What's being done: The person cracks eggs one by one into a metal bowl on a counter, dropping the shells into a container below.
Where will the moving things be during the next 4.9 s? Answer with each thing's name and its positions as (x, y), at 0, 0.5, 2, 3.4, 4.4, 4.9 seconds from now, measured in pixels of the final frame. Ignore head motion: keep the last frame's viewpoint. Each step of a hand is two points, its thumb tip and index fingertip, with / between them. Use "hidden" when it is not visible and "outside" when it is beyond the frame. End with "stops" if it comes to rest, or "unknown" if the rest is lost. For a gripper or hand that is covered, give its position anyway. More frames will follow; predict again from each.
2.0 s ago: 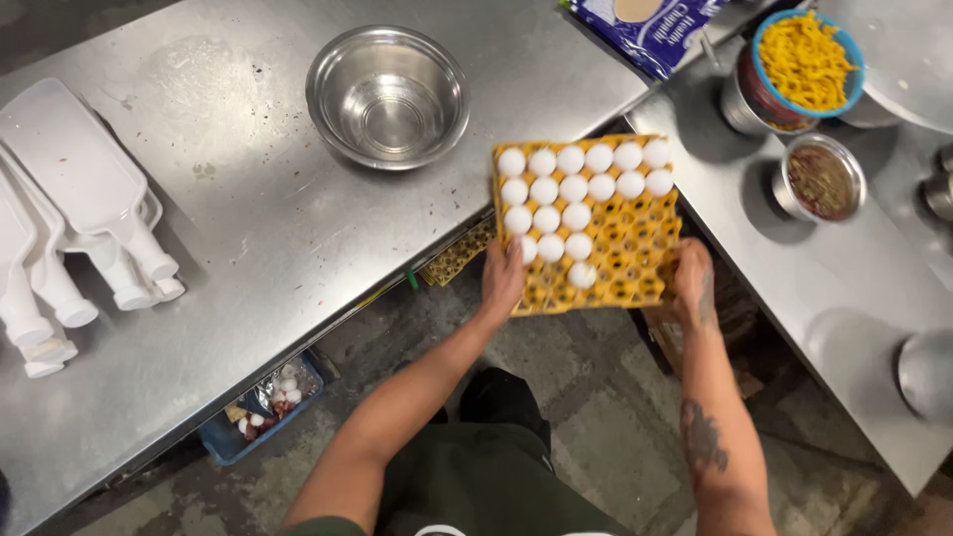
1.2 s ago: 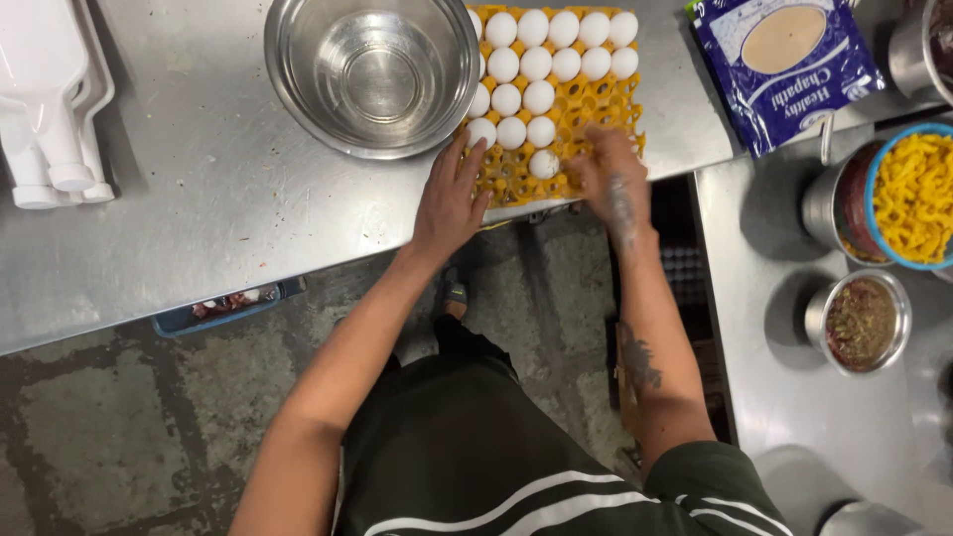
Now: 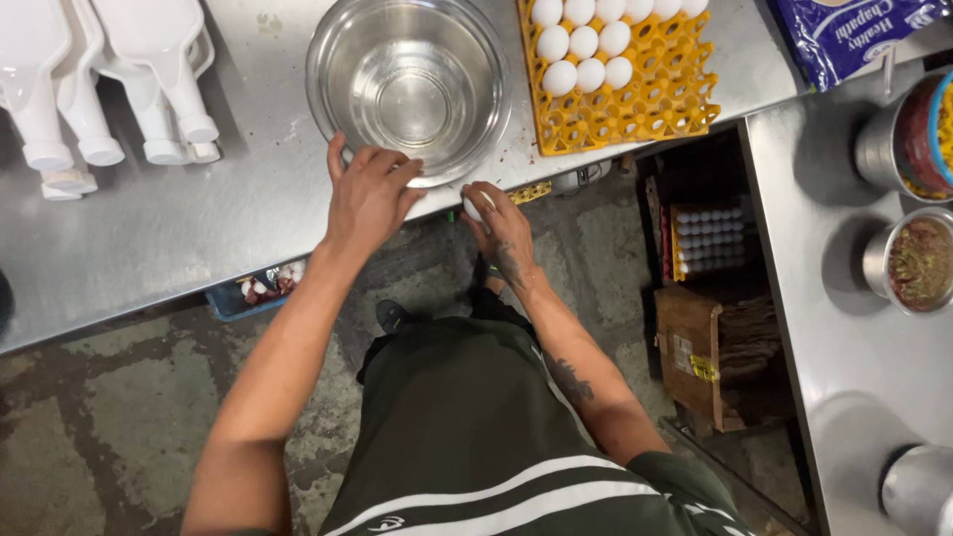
white egg: (474, 205) (466, 199) (402, 96) hidden hidden hidden
white egg: (590, 74) (590, 74) (590, 74) (595, 65) (517, 181) (507, 96)
left hand: (423, 193)/(421, 166) (419, 211)/(415, 185) (368, 74)/(383, 49) (419, 236)/(421, 206) (454, 189)/(459, 170) (476, 127)/(486, 73)
right hand: (466, 213)/(463, 184) (458, 208)/(455, 174) (411, 117)/(387, 65) (602, 85)/(588, 49) (503, 210)/(495, 174) (482, 112)/(471, 81)

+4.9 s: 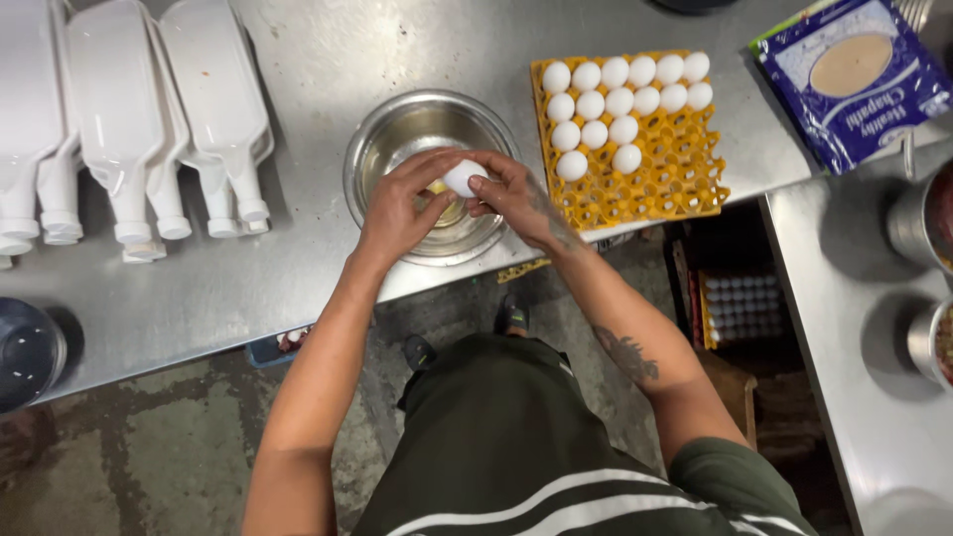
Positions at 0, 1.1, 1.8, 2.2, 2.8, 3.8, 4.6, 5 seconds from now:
white egg: (465, 177) (438, 172) (428, 168) (302, 336) hidden hidden hidden hidden
white egg: (570, 165) (570, 165) (570, 165) (570, 148) (595, 244) (550, 221) (485, 165) (491, 142)
left hand: (457, 197)/(465, 153) (423, 188)/(432, 157) (405, 145)/(427, 135) (281, 331)/(302, 323) (261, 355)/(273, 356) (508, 241)/(531, 201) (485, 181)/(490, 143) (477, 156)/(476, 127)
right hand: (468, 184)/(461, 156) (445, 189)/(430, 148) (439, 190)/(442, 133) (578, 162)/(566, 132) (581, 244)/(583, 222) (542, 234)/(546, 198) (501, 179)/(482, 141) (509, 158)/(513, 105)

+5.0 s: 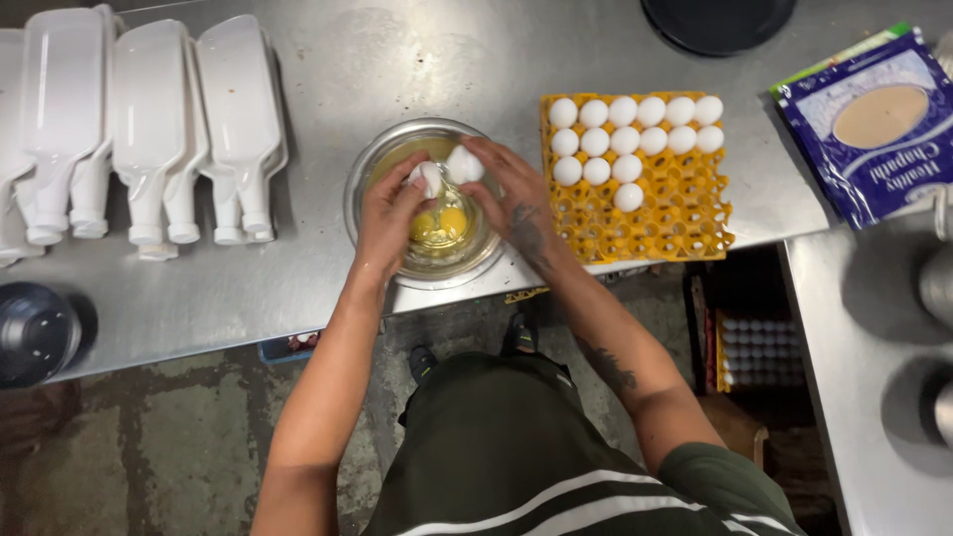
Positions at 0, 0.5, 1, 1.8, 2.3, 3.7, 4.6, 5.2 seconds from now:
white egg: (445, 171) (324, 308) (267, 353) hidden hidden hidden hidden hidden
white egg: (628, 197) (636, 182) (621, 204) (465, 282) (482, 250) (312, 325) hidden hidden
white egg: (597, 170) (597, 170) (597, 170) (597, 170) (597, 170) (565, 149) (494, 282) (478, 283)
left hand: (423, 185)/(426, 155) (303, 294)/(336, 289) (249, 371)/(264, 363) (401, 325)/(411, 293) (437, 269)/(448, 231) (294, 321)/(318, 310) (344, 331)/(354, 334) (440, 331)/(452, 307)
right hand: (454, 190)/(456, 138) (617, 189)/(659, 197) (620, 226)/(630, 191) (463, 291)/(463, 263) (479, 275)/(481, 228) (571, 170)/(557, 151) (481, 291)/(489, 266) (477, 293)/(473, 266)

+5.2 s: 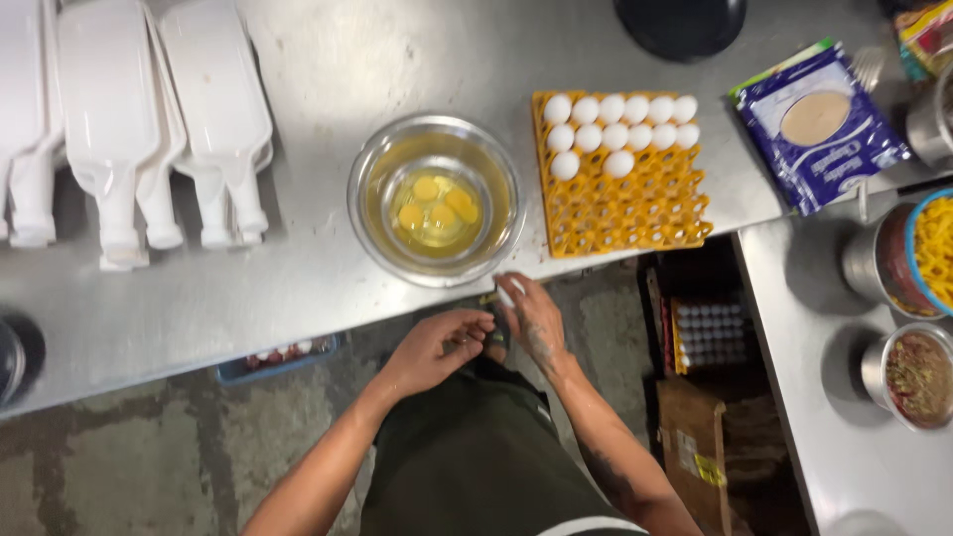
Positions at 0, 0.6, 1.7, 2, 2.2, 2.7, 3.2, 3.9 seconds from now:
white egg: (505, 293) (473, 209) (457, 178) (461, 175) (471, 162) (415, 242) (352, 427) hidden
white egg: (619, 164) (619, 164) (619, 164) (619, 164) (619, 164) (628, 167) (681, 139) (539, 275)
left hand: (480, 345)/(489, 319) (479, 227)/(491, 184) (460, 193)/(447, 164) (458, 195)/(452, 161) (443, 189)/(448, 156) (398, 232)/(406, 221) (329, 417)/(341, 412) (390, 360)/(389, 345)
right hand: (503, 304)/(501, 276) (478, 203)/(468, 190) (465, 195)/(458, 156) (473, 189)/(463, 155) (500, 185)/(475, 159) (581, 178)/(586, 160) (667, 146)/(666, 133) (513, 286)/(526, 260)

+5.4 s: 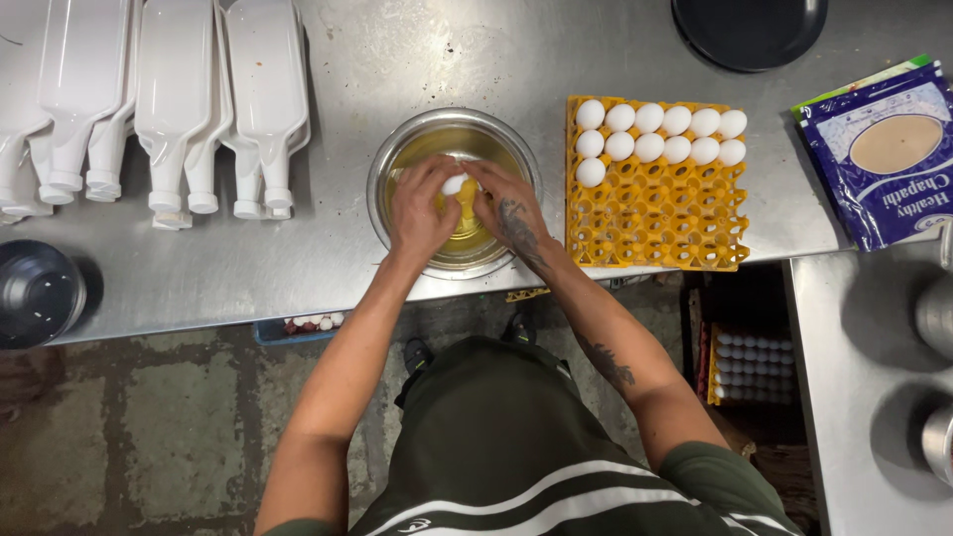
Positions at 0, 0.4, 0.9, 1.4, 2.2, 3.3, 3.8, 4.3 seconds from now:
white egg: (456, 183) (459, 156) (314, 295) (274, 335) hidden hidden hidden hidden
white egg: (590, 173) (590, 173) (567, 156) (594, 222) (493, 270) (471, 176) (474, 157) (345, 295)
left hand: (451, 195)/(458, 168) (434, 167)/(439, 139) (303, 284)/(330, 281) (246, 353)/(269, 351) (419, 330)/(428, 306) (467, 189)/(474, 156) (447, 175)/(450, 136) (318, 279)/(347, 271)
right hand: (477, 195)/(463, 161) (474, 178)/(472, 136) (579, 165)/(581, 135) (597, 233)/(604, 204) (490, 277)/(498, 251) (474, 192)/(471, 151) (483, 170)/(485, 128) (598, 158)/(595, 127)

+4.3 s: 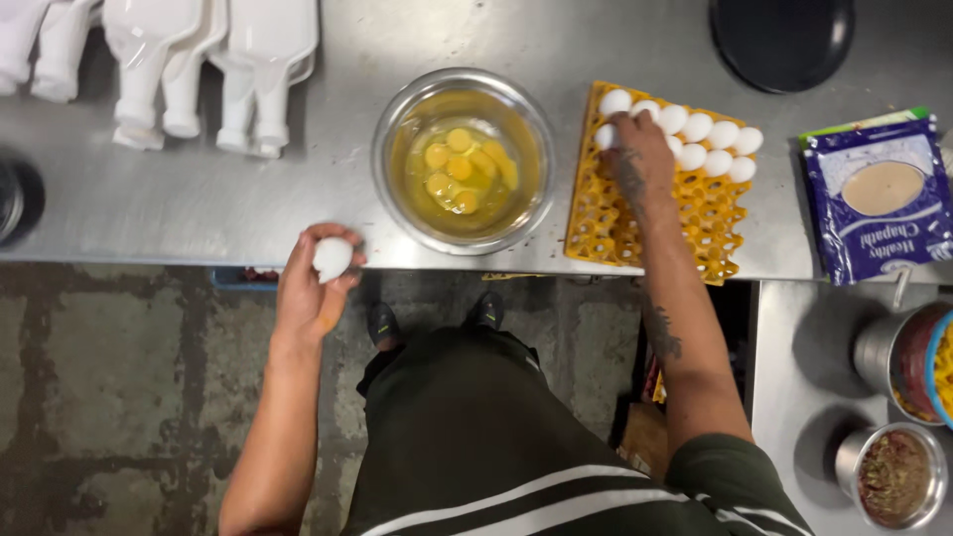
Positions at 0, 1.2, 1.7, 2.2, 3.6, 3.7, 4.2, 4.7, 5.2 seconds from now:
white egg: (608, 137) (504, 272) (501, 197) (480, 161) (474, 160) (481, 158) (449, 148) (224, 322) (220, 294)
white egg: (615, 103) (615, 103) (615, 103) (615, 103) (615, 103) (615, 103) (615, 103) (640, 113) (641, 249)
left hand: (302, 235)/(335, 232) (394, 314)/(403, 296) (486, 211)/(506, 177) (480, 182)/(488, 145) (474, 175)/(481, 141) (468, 169)/(484, 139) (451, 133)/(465, 124) (200, 319)/(215, 306) (192, 315)/(203, 322)
right hand: (612, 158)/(616, 125) (490, 267)/(501, 246) (503, 204)/(506, 178) (487, 181)/(488, 142) (484, 177)/(487, 136) (494, 178)/(493, 137) (483, 175)/(500, 127) (625, 124)/(644, 104) (643, 253)/(643, 232)

